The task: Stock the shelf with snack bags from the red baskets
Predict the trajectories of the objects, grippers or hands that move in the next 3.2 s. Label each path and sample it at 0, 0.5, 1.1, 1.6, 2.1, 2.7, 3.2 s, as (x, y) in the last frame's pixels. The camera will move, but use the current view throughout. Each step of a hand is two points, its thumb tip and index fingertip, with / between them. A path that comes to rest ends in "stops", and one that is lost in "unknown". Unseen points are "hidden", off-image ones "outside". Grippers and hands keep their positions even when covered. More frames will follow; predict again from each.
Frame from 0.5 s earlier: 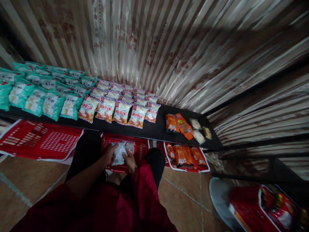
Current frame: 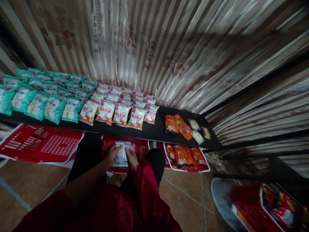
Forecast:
right hand: (126, 148)/(123, 149) (128, 147)/(125, 148) (127, 149)/(125, 151) (127, 151)/(126, 152) (127, 151)/(128, 153) (128, 151)/(127, 153) (126, 155)/(127, 149)

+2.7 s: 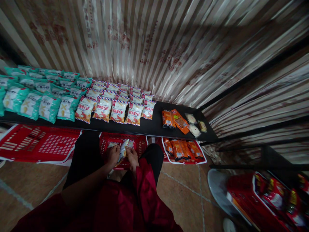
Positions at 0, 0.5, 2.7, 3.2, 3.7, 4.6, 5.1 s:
left hand: (118, 147)/(121, 149) (119, 145)/(121, 146) (120, 143)/(121, 145) (118, 140)/(119, 145) (117, 141)/(118, 144) (122, 150)/(120, 150) (123, 150)/(120, 152)
right hand: (127, 147)/(127, 149) (125, 151)/(126, 145) (123, 153)/(128, 143) (124, 151)/(125, 148) (121, 158)/(123, 150) (126, 151)/(125, 149) (127, 150)/(126, 150)

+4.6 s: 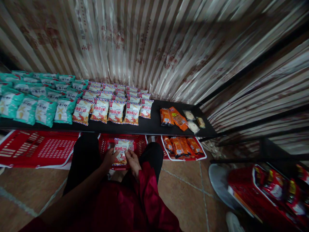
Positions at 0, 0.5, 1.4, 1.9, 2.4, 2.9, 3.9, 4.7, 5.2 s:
white and orange snack bag with striped edges: (121, 154) (122, 154) (134, 144) (142, 137) (149, 127) (153, 120) (150, 115) stops
left hand: (121, 150)/(120, 150) (122, 150)/(120, 152) (133, 142)/(131, 141) (138, 138)/(136, 135) (140, 135)/(142, 130) (145, 130)/(146, 122) (146, 128)/(146, 120) (146, 132)/(146, 122) (145, 132)/(146, 122)
right hand: (126, 151)/(125, 149) (127, 150)/(126, 150) (137, 147)/(136, 144) (143, 141)/(142, 138) (151, 132)/(150, 129) (154, 124)/(154, 120) (151, 118)/(152, 115) stops

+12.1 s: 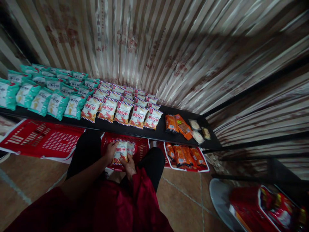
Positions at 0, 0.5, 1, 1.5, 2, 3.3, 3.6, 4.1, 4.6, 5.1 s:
white and orange snack bag with striped edges: (120, 153) (124, 150) (129, 146) (134, 139) (136, 131) (139, 121) (139, 121) (140, 118) stops
left hand: (120, 141)/(118, 145) (124, 139)/(121, 142) (129, 136)/(126, 138) (132, 137)/(130, 135) (133, 133)/(131, 129) (135, 127)/(134, 120) (135, 126)/(135, 120) (136, 123)/(134, 116) (137, 121)/(135, 114) (135, 127)/(135, 117)
right hand: (120, 158)/(122, 151) (127, 152)/(125, 148) (130, 149)/(130, 145) (135, 142)/(135, 139) (138, 134)/(140, 128) (140, 125)/(143, 121) (139, 125)/(142, 121) (140, 122)/(143, 117) stops

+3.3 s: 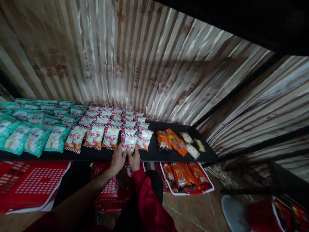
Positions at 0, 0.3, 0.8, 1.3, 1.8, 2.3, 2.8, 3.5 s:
left hand: (124, 151)/(123, 143) (124, 150)/(124, 143) (125, 147)/(123, 139) (126, 144)/(124, 136) (124, 152)/(124, 140) (120, 164)/(125, 153) (121, 163)/(126, 153) (122, 162)/(128, 152)
right hand: (129, 149)/(132, 143) (128, 149)/(131, 143) (129, 145)/(132, 139) (129, 143)/(132, 137) (128, 144)/(134, 137) (127, 147)/(135, 139) (129, 149)/(134, 141) (132, 159)/(131, 151)

